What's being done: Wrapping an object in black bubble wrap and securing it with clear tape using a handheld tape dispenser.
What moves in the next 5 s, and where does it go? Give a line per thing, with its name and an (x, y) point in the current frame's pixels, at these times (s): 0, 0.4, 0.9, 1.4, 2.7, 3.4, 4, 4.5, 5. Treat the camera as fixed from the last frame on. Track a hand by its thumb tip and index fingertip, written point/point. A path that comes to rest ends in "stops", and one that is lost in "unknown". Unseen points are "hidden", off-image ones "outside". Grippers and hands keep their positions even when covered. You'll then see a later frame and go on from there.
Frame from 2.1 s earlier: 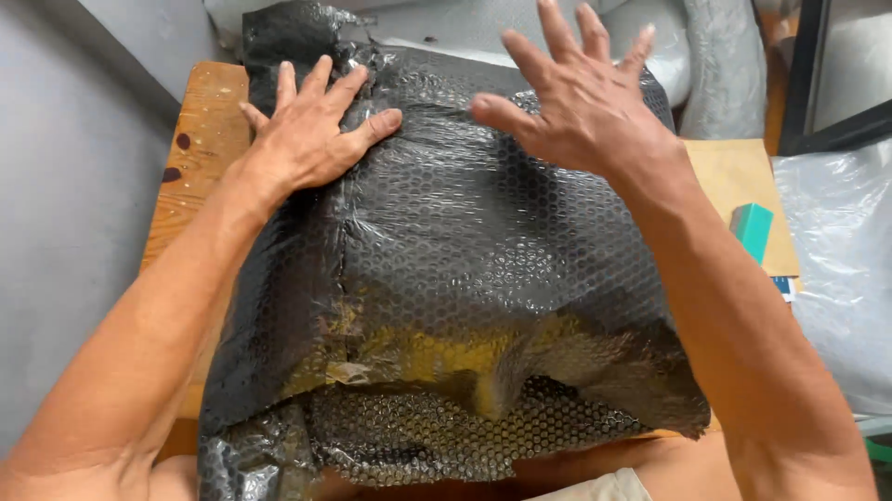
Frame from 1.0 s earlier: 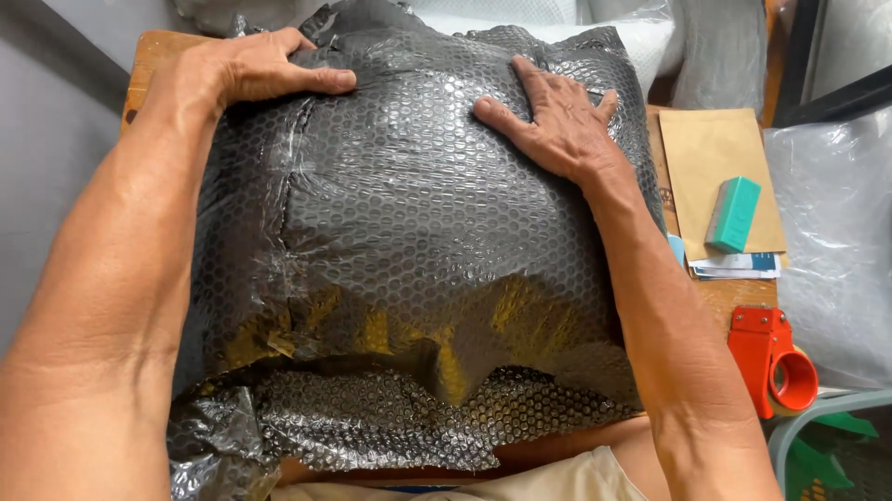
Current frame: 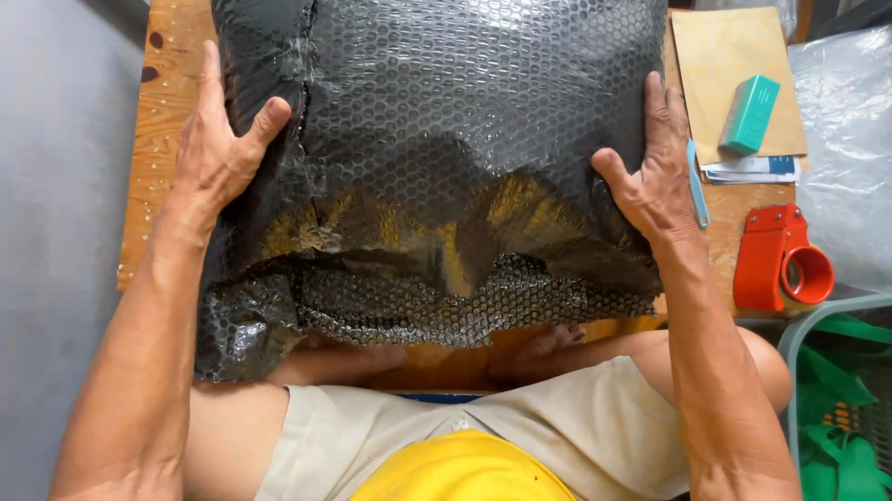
black bubble-wrapped package: (439, 132) (462, 144) (453, 129) (436, 124) (453, 119) (442, 124) (444, 126) (440, 128) (433, 127)
left hand: (281, 110)/(208, 45) (358, 231)/(261, 127) (363, 282)/(334, 249) (217, 326)/(184, 296) (266, 250)/(224, 256) (263, 246)/(251, 258) (266, 259)/(256, 271) (287, 271)/(271, 276) (260, 270)/(259, 268)
right hand: (595, 154)/(653, 78) (543, 227)/(598, 147) (436, 253)/(429, 223) (255, 322)/(289, 273) (321, 240)/(309, 235) (303, 276)/(269, 247) (293, 269)/(291, 253) (245, 286)/(297, 256) (211, 292)/(295, 266)

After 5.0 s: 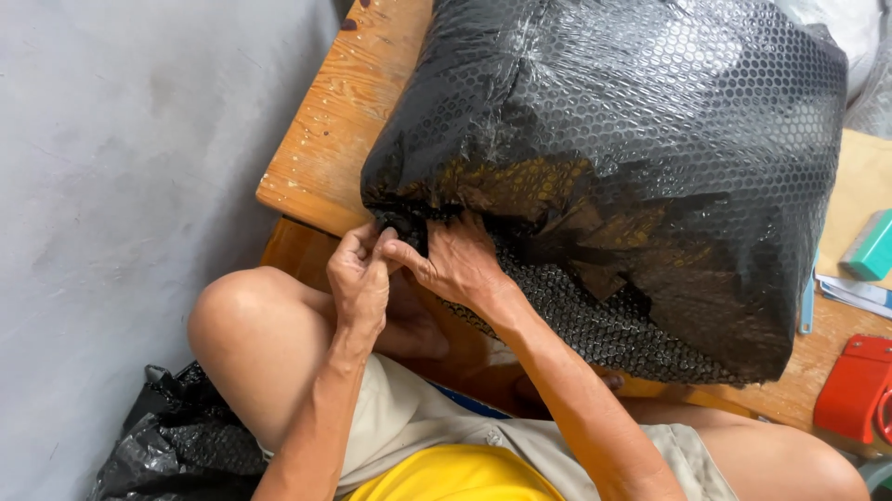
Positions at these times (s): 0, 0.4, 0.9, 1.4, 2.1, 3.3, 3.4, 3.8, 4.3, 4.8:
black bubble-wrapped package: (613, 153) (611, 147) (592, 148) (611, 154) (624, 174) (597, 173) (611, 174) (620, 178) (588, 162) (588, 157)
left hand: (391, 232)/(389, 228) (370, 221)/(370, 218) (381, 202)/(352, 207) (514, 237)/(499, 228) (730, 328)/(738, 317) (717, 323)/(690, 314) (715, 321)/(687, 311) (535, 264)/(510, 254) (497, 225)/(476, 229) (499, 226)/(478, 225)
right hand: (366, 240)/(423, 238) (386, 235)/(411, 209) (401, 254)/(424, 225) (515, 260)/(538, 239) (659, 356)/(671, 342) (704, 369)/(755, 365) (703, 369)/(763, 376) (715, 364)/(713, 357) (663, 279)/(653, 273) (633, 271)/(631, 259)

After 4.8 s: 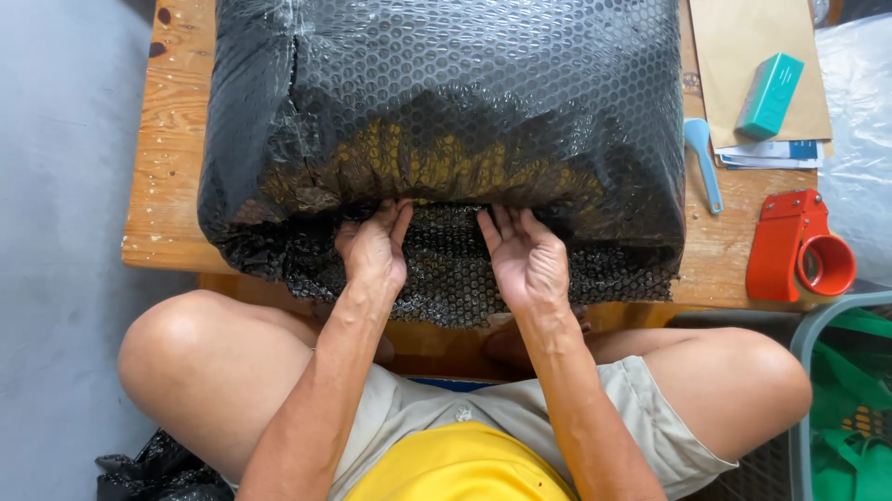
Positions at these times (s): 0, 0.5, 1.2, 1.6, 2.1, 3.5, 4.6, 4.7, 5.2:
black bubble-wrapped package: (446, 104) (442, 98) (436, 102) (450, 111) (449, 106) (438, 73) (442, 79) (441, 80) (436, 94)
left hand: (389, 205)/(371, 210) (386, 205)/(366, 206) (375, 202)/(362, 198) (417, 258)/(412, 250) (368, 218)/(387, 222) (266, 214)/(172, 180) (231, 247)/(250, 224) (238, 250)/(259, 234) (224, 230)/(240, 222)
right hand: (526, 209)/(523, 197) (537, 268)/(523, 251) (663, 217)/(590, 210) (482, 307)/(482, 277) (527, 268)/(494, 263) (515, 171)/(520, 156) (520, 182)/(524, 170) (527, 181)/(522, 171) (514, 179)/(518, 168)

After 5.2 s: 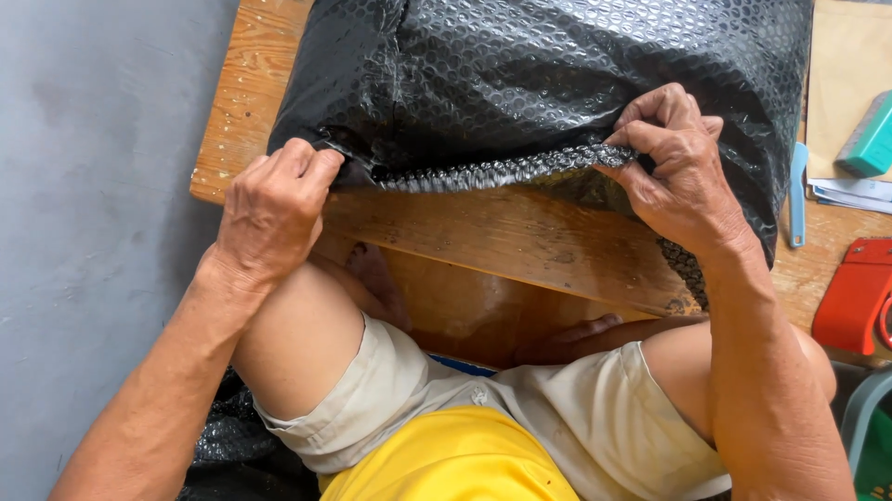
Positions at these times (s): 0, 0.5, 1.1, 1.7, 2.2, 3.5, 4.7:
black bubble-wrapped package: (544, 63) (540, 71) (561, 50) (595, 38) (582, 57) (577, 26) (568, 44)
left hand: (310, 168)/(327, 162) (307, 171)/(318, 176) (312, 152)/(327, 121) (555, 154)/(566, 140) (562, 144)/(562, 138) (574, 98)/(575, 65) (544, 134)/(562, 109)
right hand: (598, 164)/(605, 153) (592, 165)/(603, 155) (599, 149)/(620, 158) (636, 269)/(715, 227) (786, 283)/(764, 268) (599, 101)/(624, 110) (589, 137)/(607, 138)

